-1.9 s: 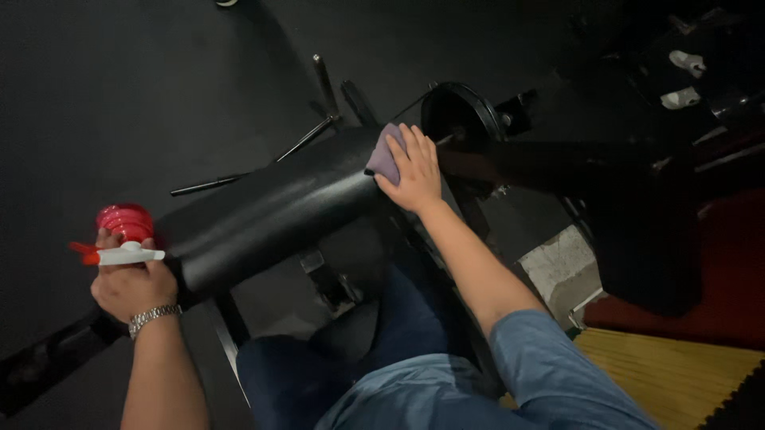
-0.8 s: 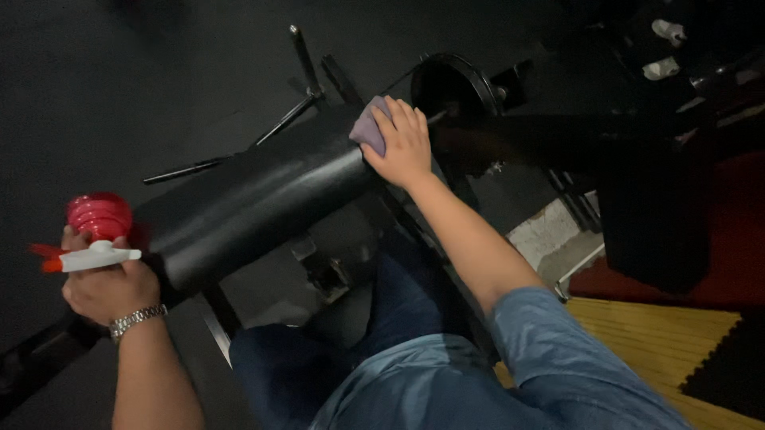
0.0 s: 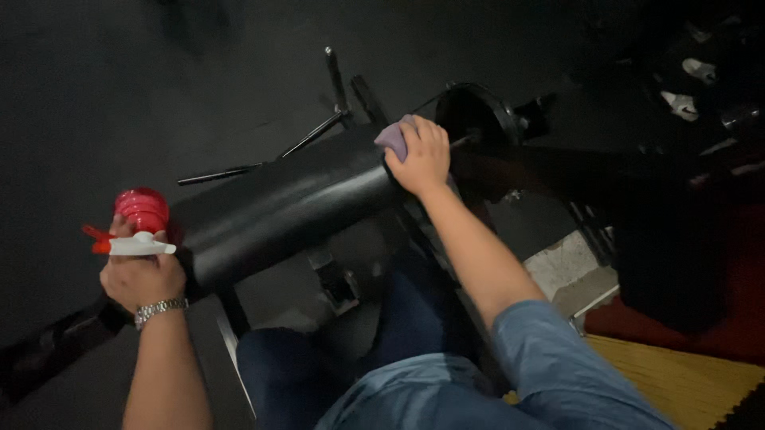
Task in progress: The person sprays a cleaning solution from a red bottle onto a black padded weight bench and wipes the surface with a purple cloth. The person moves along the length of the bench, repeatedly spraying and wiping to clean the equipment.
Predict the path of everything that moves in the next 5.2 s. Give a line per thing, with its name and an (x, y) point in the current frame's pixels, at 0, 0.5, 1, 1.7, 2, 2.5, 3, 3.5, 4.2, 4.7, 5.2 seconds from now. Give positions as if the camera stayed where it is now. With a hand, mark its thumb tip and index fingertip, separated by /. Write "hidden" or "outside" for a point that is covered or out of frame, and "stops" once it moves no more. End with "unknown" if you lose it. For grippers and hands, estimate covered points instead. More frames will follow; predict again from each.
red spray bottle: (141, 221) (281, 159) (283, 156) (281, 157) (282, 158) (282, 161) (283, 159) (278, 158) (278, 157) (278, 156) (282, 149)
purple cloth: (397, 137) (407, 184) (389, 136) (404, 145) (399, 133) (404, 151) (408, 153) (394, 140) (394, 156) (403, 152) (404, 153)
left hand: (161, 232)/(126, 218) (317, 182)/(289, 177) (321, 180)/(296, 178) (314, 188)/(295, 169) (320, 181)/(295, 171) (316, 194)/(296, 170) (315, 185)/(290, 169) (317, 182)/(292, 168) (316, 179)/(293, 166) (316, 174)/(287, 153) (315, 169)/(282, 150)
right hand: (388, 150)/(400, 123) (394, 207)/(410, 172) (381, 143)/(393, 121) (388, 162)/(410, 126) (388, 144)/(406, 119) (394, 168)/(409, 137) (397, 173)/(410, 142) (390, 151)/(399, 124) (383, 172)/(398, 141) (396, 177)/(406, 138) (398, 199)/(409, 133)

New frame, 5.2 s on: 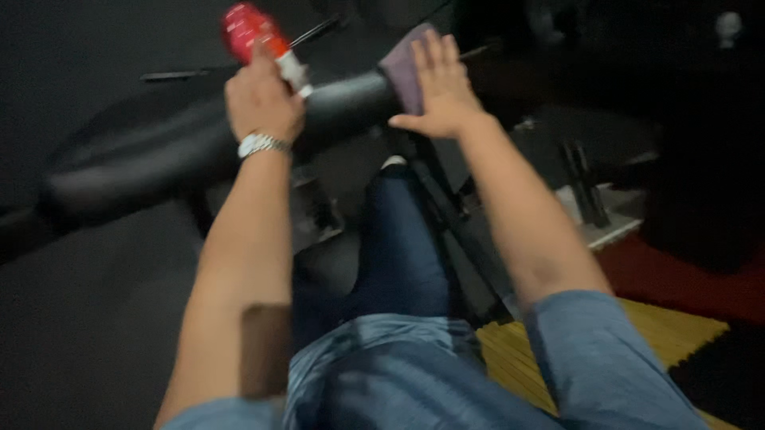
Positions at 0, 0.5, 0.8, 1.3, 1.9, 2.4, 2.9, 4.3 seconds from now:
left hand: (300, 76)/(259, 45) (302, 79)/(265, 58) (301, 78)/(259, 52) (299, 86)/(261, 61) (297, 83)/(257, 63) (300, 86)/(275, 85) (312, 94)/(271, 76) (304, 87)/(272, 86)
right hand: (394, 123)/(416, 42) (386, 124)/(404, 41) (385, 111)/(403, 40) (387, 110)/(416, 60) (395, 110)/(414, 68) (391, 81)/(409, 38) (389, 68)/(410, 28) (384, 92)/(407, 45)

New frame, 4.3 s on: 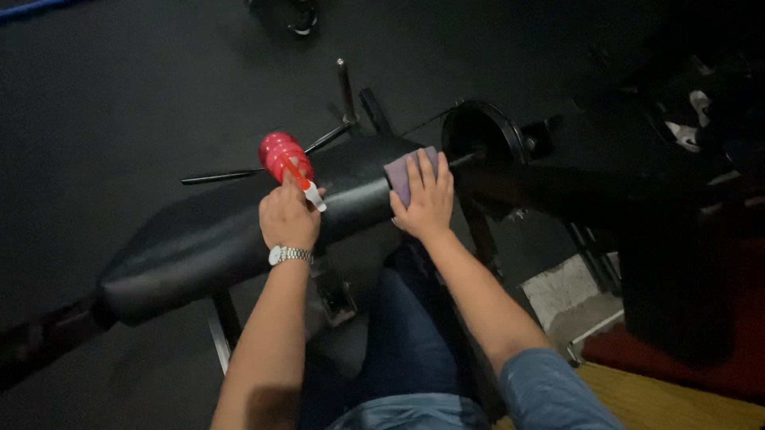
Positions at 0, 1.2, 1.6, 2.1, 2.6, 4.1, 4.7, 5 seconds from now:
purple cloth: (409, 174) (403, 151) (415, 184) (410, 155) (401, 153) (406, 174) (407, 182) (405, 185)
left hand: (324, 193)/(298, 194) (324, 193)/(299, 178) stops
right hand: (391, 193)/(409, 158) (386, 154)/(405, 137) (393, 209)/(414, 174) (394, 167)/(410, 140) (391, 163)/(402, 138) (391, 194)/(409, 162) (386, 208)/(407, 174) (387, 202)/(404, 168)

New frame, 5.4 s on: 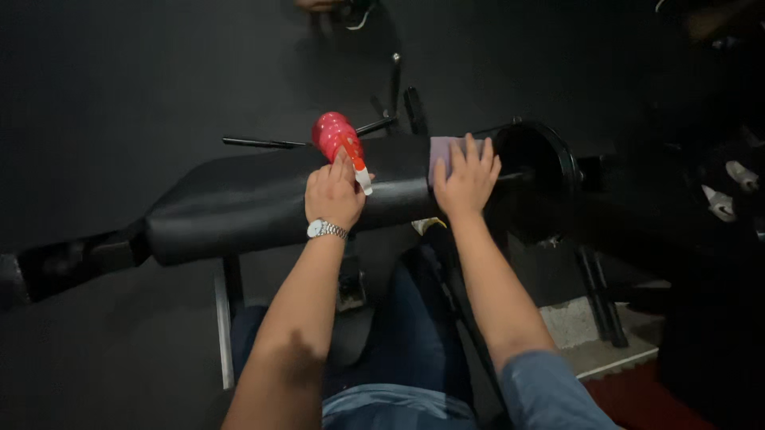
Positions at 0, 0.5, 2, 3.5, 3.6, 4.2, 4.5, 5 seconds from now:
red spray bottle: (338, 143) (340, 144) (356, 149) (372, 142) stops
purple cloth: (449, 156) (445, 172) (441, 188) (459, 183) (462, 170) (458, 183) (444, 182) (430, 183)
left hand: (362, 181)/(349, 157) (359, 185)/(352, 156) (375, 185)/(365, 165) (385, 181)/(388, 156) stops
right hand: (438, 159)/(451, 142) (422, 188)/(448, 159) (413, 206)/(439, 175) (440, 196)/(459, 173) (446, 180)/(466, 160) (439, 199)/(458, 170) (422, 198)/(443, 171) (408, 203)/(428, 174)

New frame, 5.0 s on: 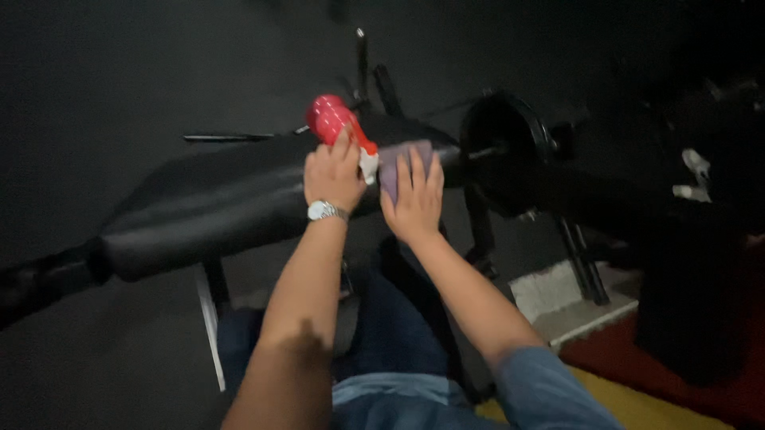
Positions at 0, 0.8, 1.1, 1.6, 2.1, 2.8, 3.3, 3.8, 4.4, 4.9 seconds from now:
purple cloth: (403, 167) (425, 167) (402, 175) (404, 179) (438, 168) (430, 171) (440, 156) (432, 153) (430, 142) (433, 153)
left hand: (356, 164)/(356, 141) (360, 167)/(356, 144) (354, 166)/(354, 146) (367, 163)/(353, 144) (372, 164)/(354, 144) (379, 164)/(353, 144) (377, 167)/(355, 144) (371, 164)/(355, 143) (379, 165)/(352, 149) (380, 163)/(352, 145)
right hand: (383, 190)/(399, 157) (403, 181)/(428, 152) (383, 196)/(401, 162) (392, 202)/(406, 168) (424, 184)/(443, 158) (418, 194)/(431, 160) (423, 171)/(447, 140) (411, 167)/(435, 137) (413, 152)/(433, 130) (413, 166)/(437, 140)

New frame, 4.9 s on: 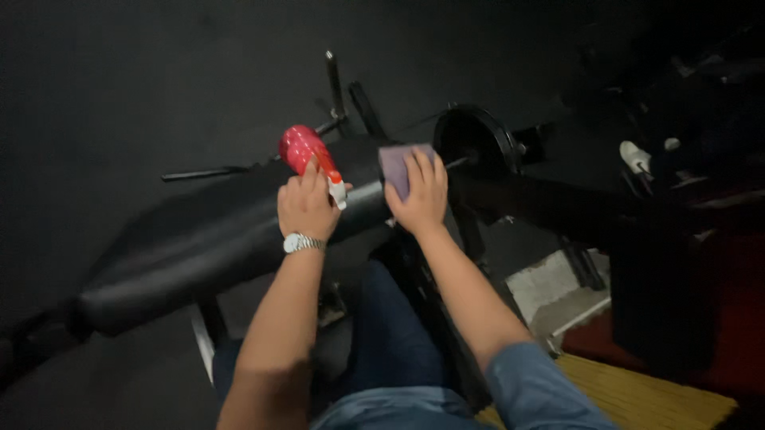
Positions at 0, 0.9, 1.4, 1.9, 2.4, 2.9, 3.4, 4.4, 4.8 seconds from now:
purple cloth: (403, 168) (376, 195) (383, 185) (377, 166) (378, 186) (380, 191) (395, 179) (377, 191) (367, 200)
left hand: (352, 185)/(321, 171) (327, 187)/(324, 165) (333, 185)/(323, 166) (342, 185)/(322, 169) (339, 186)/(321, 168) (347, 184)/(321, 168) (339, 185)/(322, 167) (333, 189)/(321, 167) (331, 191)/(320, 167)
right hand: (385, 183)/(405, 156) (357, 217)/(371, 184) (363, 205)/(382, 173) (360, 182)/(381, 151) (372, 193)/(388, 157) (371, 202)/(381, 162) (369, 202)/(387, 161) (360, 218)/(361, 182) (345, 223)/(345, 190)

